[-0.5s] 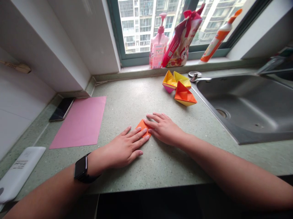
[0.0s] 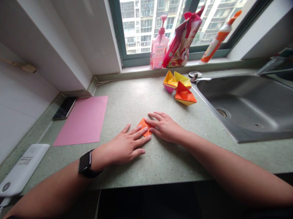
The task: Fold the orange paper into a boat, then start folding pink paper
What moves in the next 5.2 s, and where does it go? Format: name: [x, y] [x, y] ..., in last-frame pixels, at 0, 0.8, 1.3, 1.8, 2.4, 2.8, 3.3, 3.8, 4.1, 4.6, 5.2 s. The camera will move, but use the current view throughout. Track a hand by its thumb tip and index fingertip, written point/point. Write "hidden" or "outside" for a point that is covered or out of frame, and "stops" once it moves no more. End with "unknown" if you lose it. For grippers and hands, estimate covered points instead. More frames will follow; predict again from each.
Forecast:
left hand: [143, 152]/[151, 138] [146, 139]/[145, 122] [145, 140]/[146, 128] [146, 135]/[146, 133] [143, 125]/[143, 123] [147, 133]/[146, 132] [143, 128]/[144, 129] [141, 124]/[138, 129] [142, 127]/[141, 126] [143, 128]/[142, 129] [146, 136]/[148, 139]
right hand: [149, 129]/[144, 121] [149, 130]/[144, 121] [150, 134]/[144, 122] [151, 135]/[144, 128] [149, 124]/[146, 126] [149, 131]/[148, 135] [151, 126]/[150, 129] [151, 122]/[151, 124] [153, 123]/[152, 125] [148, 128]/[148, 128] [149, 136]/[149, 138]

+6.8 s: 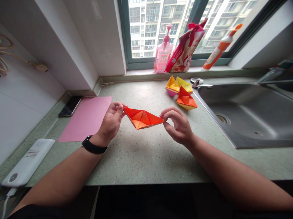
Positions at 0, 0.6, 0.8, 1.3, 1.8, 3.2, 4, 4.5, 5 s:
orange origami paper boat: [142, 119] [142, 116] [143, 119] [149, 119] [148, 121] [150, 124] [151, 132] [151, 138] [154, 142]
left hand: [124, 106]/[121, 109] [123, 107]/[124, 110] [126, 112]/[127, 114] [145, 133]/[150, 129] [143, 128]/[147, 128] [148, 135]/[147, 134] [146, 137]/[148, 140] [145, 132]/[146, 136] [148, 135]/[150, 139]
right hand: [165, 123]/[165, 124] [165, 118]/[165, 120] [163, 119]/[163, 120] [160, 122]/[159, 124] [162, 125]/[161, 126] [152, 132]/[150, 124] [156, 127]/[152, 119] [156, 129]/[150, 120] [155, 135]/[148, 126]

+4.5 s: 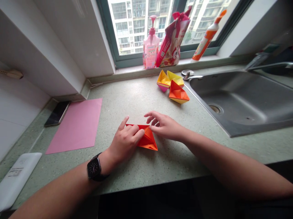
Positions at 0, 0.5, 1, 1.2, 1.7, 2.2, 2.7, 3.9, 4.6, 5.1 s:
orange origami paper boat: [146, 137] [149, 142] [147, 139] [147, 139] [146, 142] [144, 138] [134, 131] [133, 131] [136, 128] [137, 122]
left hand: [138, 132]/[140, 136] [142, 135]/[145, 139] [139, 137]/[138, 147] [139, 138]/[139, 145] [139, 137]/[140, 143] [138, 134]/[139, 138] [136, 131]/[134, 133] [142, 133]/[139, 130] [134, 128]/[131, 121] [125, 120]/[122, 119]
right hand: [150, 128]/[143, 119] [150, 134]/[142, 126] [153, 132]/[144, 124] [152, 133]/[143, 125] [151, 133]/[142, 126] [143, 133]/[138, 124] [143, 142]/[135, 122] [138, 143]/[137, 127] [139, 138]/[144, 134] [144, 126]/[145, 123]

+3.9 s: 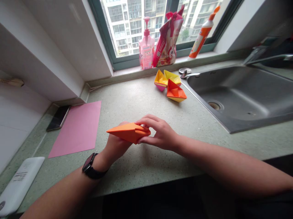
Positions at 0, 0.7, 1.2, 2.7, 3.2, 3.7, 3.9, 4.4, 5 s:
orange origami paper boat: [130, 132] [133, 129] [134, 123] [136, 124] [137, 125] [137, 125] [137, 129] stops
left hand: [140, 134]/[137, 131] [131, 129]/[128, 122] [122, 121]/[119, 120] [130, 127]/[128, 122] [130, 127]/[130, 127] [131, 129]/[130, 124] [134, 132]/[134, 128] [131, 130]/[130, 130] [137, 135]/[136, 132]
right hand: [136, 144]/[135, 127] [137, 139]/[142, 134] [142, 127]/[142, 123] [145, 122]/[142, 122] [144, 126]/[141, 123] [145, 123]/[143, 123] [143, 129]/[140, 127] [145, 125]/[146, 125] [142, 132]/[143, 133]

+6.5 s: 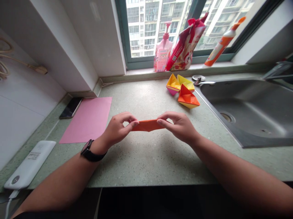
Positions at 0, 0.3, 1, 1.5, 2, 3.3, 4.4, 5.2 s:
orange origami paper boat: [147, 125] [145, 130] [149, 132] [149, 129] [146, 131] [155, 128] [152, 126] [145, 127]
left hand: [138, 121]/[137, 125] [139, 126]/[139, 126] [147, 144]/[152, 129] [144, 146]/[152, 132] [137, 148]/[143, 132] [149, 148]/[151, 129] [146, 131]/[146, 124] [136, 124]/[139, 126]
right hand: [156, 121]/[156, 123] [156, 122]/[153, 121] [158, 137]/[147, 131] [160, 135]/[150, 129] [159, 133]/[149, 127] [163, 137]/[161, 125] [163, 129]/[163, 126] [157, 123]/[154, 125]

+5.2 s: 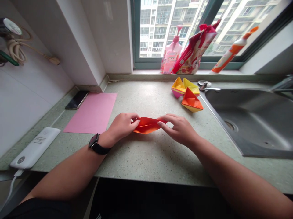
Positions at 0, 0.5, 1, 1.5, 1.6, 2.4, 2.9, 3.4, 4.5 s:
orange origami paper boat: [147, 125] [146, 122] [153, 126] [154, 128] [155, 128] [150, 138] [143, 121] [144, 118] [151, 111]
left hand: [138, 122]/[141, 124] [140, 120]/[140, 122] [144, 123]/[143, 125] [148, 123]/[146, 118] [151, 126]/[146, 114] [145, 118]/[147, 118] [134, 108]/[132, 111] [133, 108]/[131, 111] [147, 120]/[143, 108]
right hand: [159, 122]/[156, 124] [154, 126]/[156, 113] [160, 124]/[154, 123] [161, 125]/[156, 126] [160, 126]/[154, 126] [158, 131]/[148, 126] [150, 135]/[150, 120] [155, 128]/[150, 122] [159, 120]/[156, 120]

